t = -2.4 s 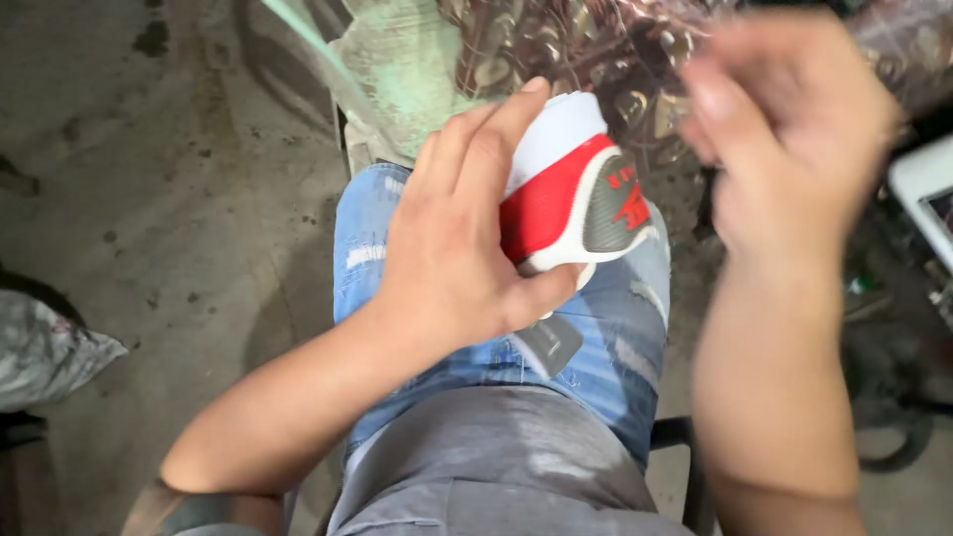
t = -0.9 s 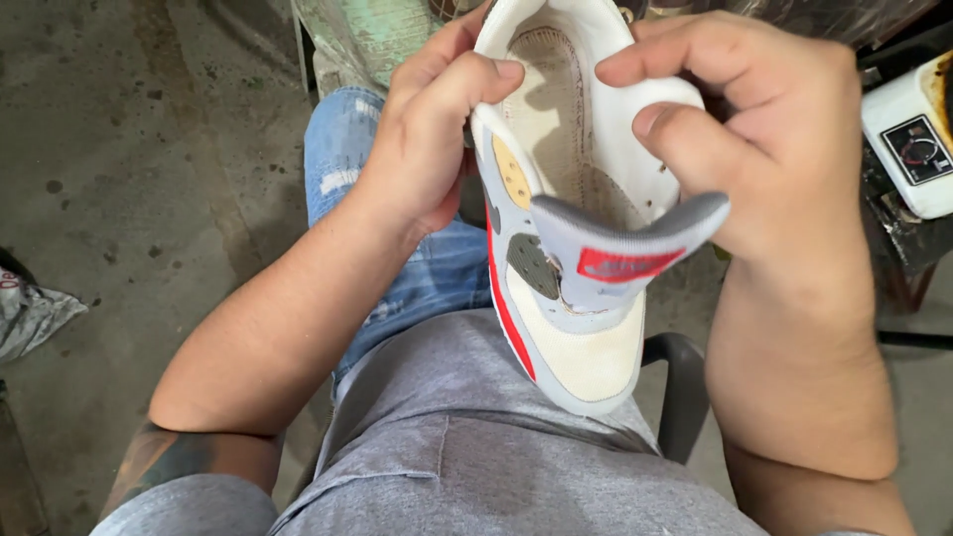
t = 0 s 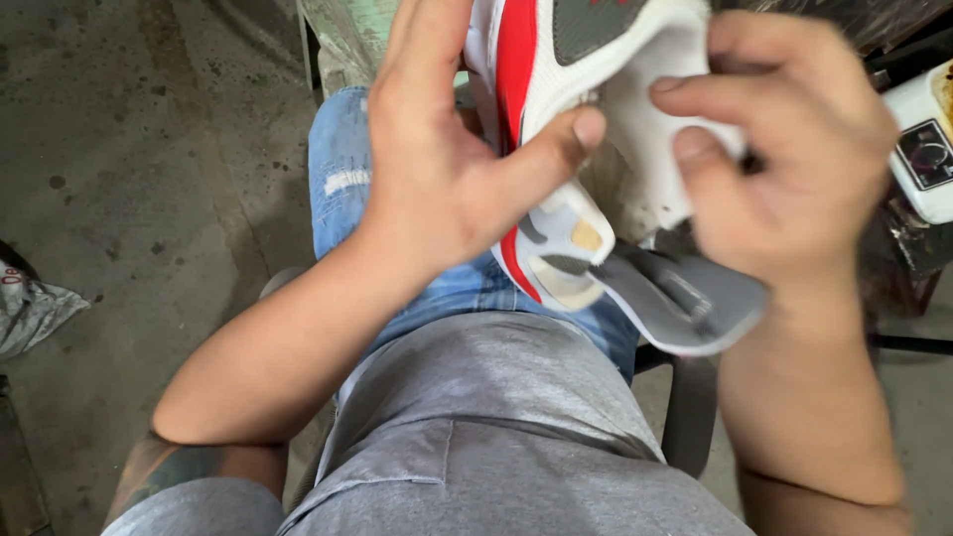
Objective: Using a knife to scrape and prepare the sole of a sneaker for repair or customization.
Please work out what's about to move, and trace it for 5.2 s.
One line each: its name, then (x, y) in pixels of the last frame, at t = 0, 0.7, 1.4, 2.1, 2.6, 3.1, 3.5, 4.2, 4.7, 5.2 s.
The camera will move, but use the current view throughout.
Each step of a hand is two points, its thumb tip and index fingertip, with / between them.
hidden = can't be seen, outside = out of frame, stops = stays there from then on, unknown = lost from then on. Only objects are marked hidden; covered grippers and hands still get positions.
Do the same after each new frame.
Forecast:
white, grey and red Nike sneaker: (588, 164) (549, 162) (552, 181) (512, 200) (527, 200) (574, 207) (551, 198) (517, 191) (528, 192) (629, 218)
left hand: (553, 132)/outside (543, 173)/(506, 51) (536, 168)/(472, 38) (500, 168)/(461, 73) (496, 173)/(443, 79) (556, 241)/(492, 87) (504, 236)/(474, 68) (488, 105)/(513, 82) (515, 104)/(539, 87) (614, 253)/(618, 136)
right hand: (689, 130)/(677, 98) (566, 188)/(569, 183) (667, 153)/(671, 156) (542, 224)/(533, 216) (596, 169)/(606, 171) (581, 152)/(577, 136) (671, 227)/(664, 203) (852, 535)/outside (676, 298)/(679, 272) (638, 241)/(669, 97)

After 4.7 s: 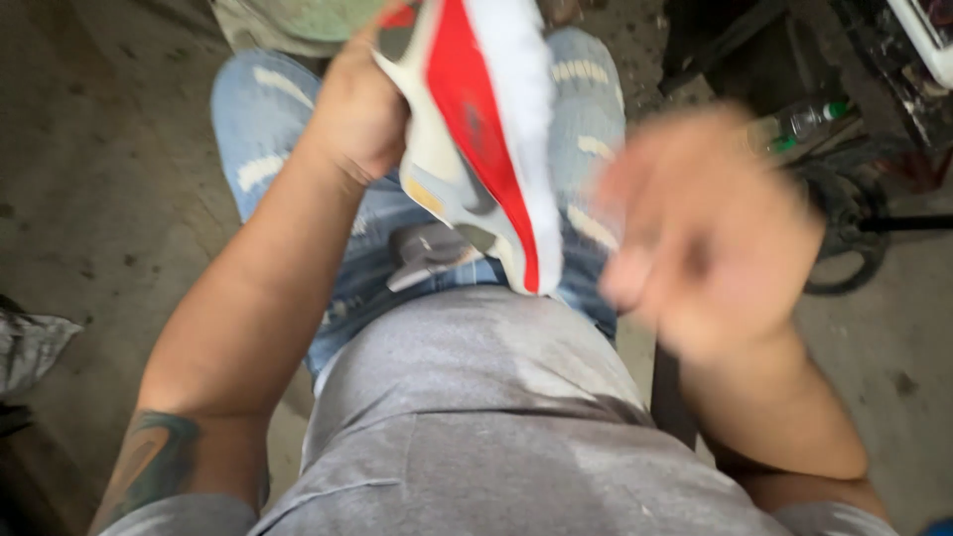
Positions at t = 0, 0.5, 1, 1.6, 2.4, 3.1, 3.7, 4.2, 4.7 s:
white, grey and red Nike sneaker: (474, 141) (568, 170) (591, 180) (605, 170) (624, 179) (660, 257) (647, 248) (662, 232) (607, 65)
left hand: (443, 35)/(471, 9) (555, 213)/(547, 66) (586, 178)/(584, 48) (599, 189)/(565, 80) (615, 196)/(592, 76) (622, 298)/(627, 226) (636, 298)/(625, 219) (645, 328)/(644, 144) (569, 194)/(518, 87)
right hand: (620, 265)/(629, 229) (576, 198)/(608, 6) (666, 166)/(638, 21) (689, 171)/(655, 33) (708, 176)/(675, 54) (688, 319)/(698, 183) (711, 296)/(689, 172) (733, 308)/(770, 148) (568, 292)/(636, 250)

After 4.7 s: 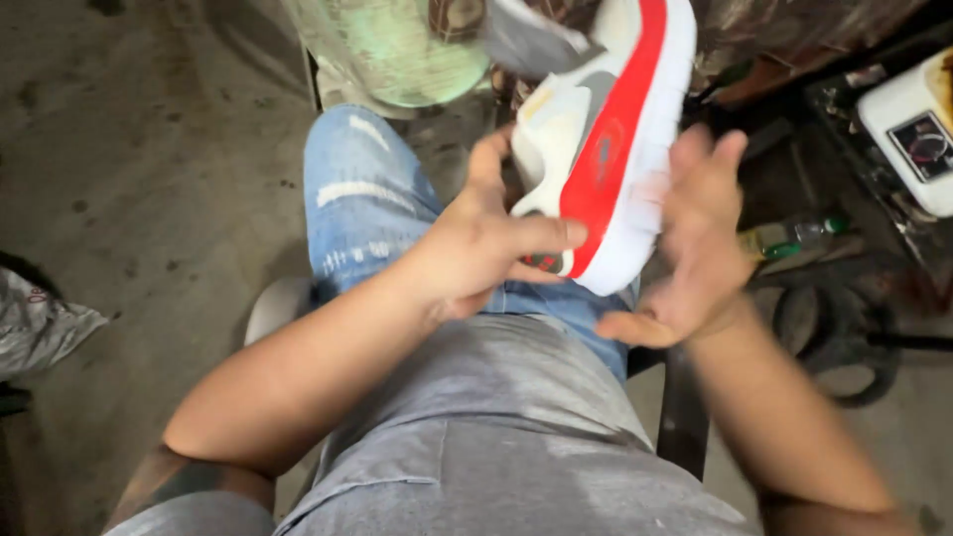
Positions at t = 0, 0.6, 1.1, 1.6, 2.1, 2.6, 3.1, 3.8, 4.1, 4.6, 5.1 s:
white, grey and red Nike sneaker: (603, 134) (622, 132) (626, 143) (524, 142) (512, 184) (534, 163) (540, 162) (547, 165) (554, 159) (569, 176) (562, 182)
left hand: (573, 230)/(528, 148) (580, 235)/(515, 58) (571, 240)/(519, 62) (531, 190)/(449, 58) (525, 198)/(526, 167) (527, 189)/(461, 134) (537, 207)/(534, 176) (534, 196)/(511, 151) (549, 206)/(536, 161) (552, 217)/(543, 199) (486, 305)/(469, 212)
right hand: (567, 319)/(630, 268) (632, 236)/(642, 128) (639, 259)/(645, 129) (552, 287)/(575, 153) (536, 208)/(534, 157) (558, 187)/(547, 135) (552, 213)/(565, 124) (562, 217)/(575, 116) (573, 222)/(578, 126) (617, 171)/(612, 61) (608, 190)/(619, 54)

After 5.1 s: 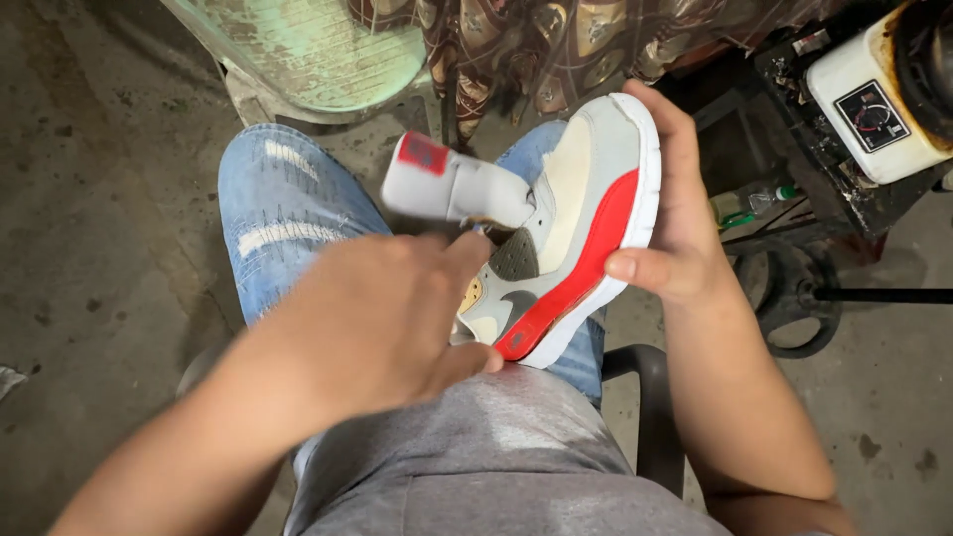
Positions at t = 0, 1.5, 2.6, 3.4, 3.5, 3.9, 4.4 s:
white, grey and red Nike sneaker: (569, 238) (583, 255) (598, 275) (614, 220) (636, 189) (578, 208) (567, 209)
left hand: (482, 365)/(462, 252) (604, 265)/(612, 142) (631, 248)/(626, 169) (478, 112)/(502, 23) (467, 93)/(469, 38) (563, 229)/(560, 75) (560, 210)/(560, 92)
right hand: (622, 261)/(638, 89) (599, 316)/(638, 151) (642, 305)/(659, 174) (744, 181)/(681, 41) (793, 127)/outside (799, 79)/outside (579, 183)/(646, 27)

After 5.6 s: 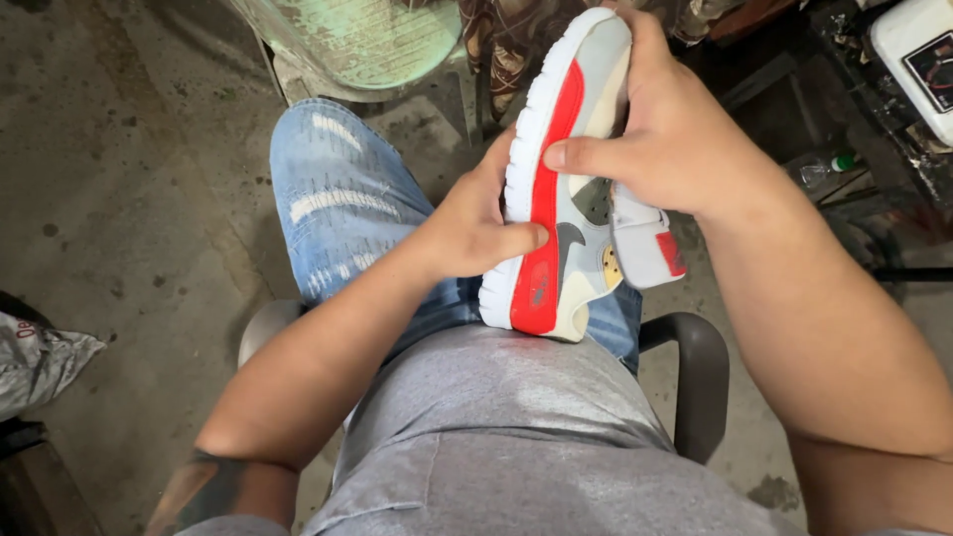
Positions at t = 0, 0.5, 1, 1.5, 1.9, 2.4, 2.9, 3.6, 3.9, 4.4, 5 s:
white, grey and red Nike sneaker: (563, 186) (535, 169) (556, 172) (534, 172) (511, 156) (552, 138) (549, 140) (527, 132) (505, 133) (573, 212) (603, 222)
left hand: (541, 234)/(539, 123) (519, 216)/(506, 119) (541, 238)/(489, 118) (533, 229)/(494, 136) (519, 207)/(468, 128) (547, 264)/(508, 134) (563, 265)/(559, 175) (546, 272)/(576, 209) (541, 273)/(557, 203) (525, 180)/(537, 78) (578, 258)/(606, 107)
right hand: (555, 158)/(600, 9) (654, 90)/(667, 33) (580, 251)/(657, 209) (557, 221)/(661, 157) (585, 239)/(660, 194) (583, 224)/(596, 172) (585, 234)/(624, 201) (590, 205)/(609, 166) (580, 225)/(599, 189) (662, 319)/(676, 269) (592, 231)/(637, 93)

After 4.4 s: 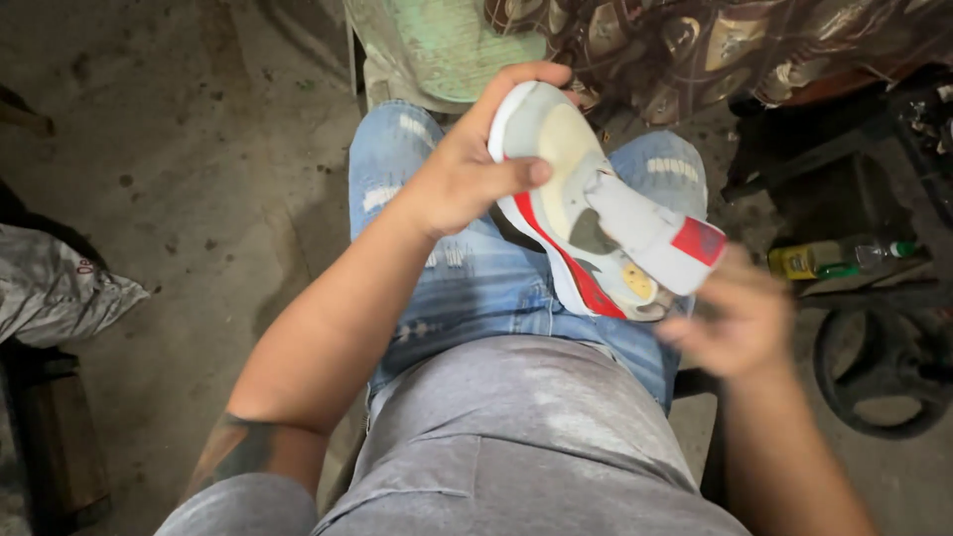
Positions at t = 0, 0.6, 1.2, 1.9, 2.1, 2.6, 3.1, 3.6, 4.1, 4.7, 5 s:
white, grey and red Nike sneaker: (581, 208) (608, 214) (623, 223) (594, 195) (609, 204) (609, 205) (579, 196) (558, 187) stops
left hand: (536, 174)/(554, 77) (583, 251)/(618, 102) (589, 247)/(631, 109) (561, 192)/(587, 45) (571, 203)/(633, 69) (606, 176)/(624, 84) (558, 171)/(576, 84) (528, 169)/(539, 76) (516, 153)/(536, 82) (527, 152)/(562, 52) (534, 190)/(552, 74)
right hand: (663, 322)/(680, 274) (596, 220)/(649, 90) (621, 222)/(660, 146) (651, 221)/(740, 68) (631, 199)/(726, 71) (621, 156)/(672, 109) (587, 167)/(657, 59) (526, 178)/(601, 45) (532, 180)/(598, 48) (536, 186)/(596, 47) (545, 188)/(610, 55)

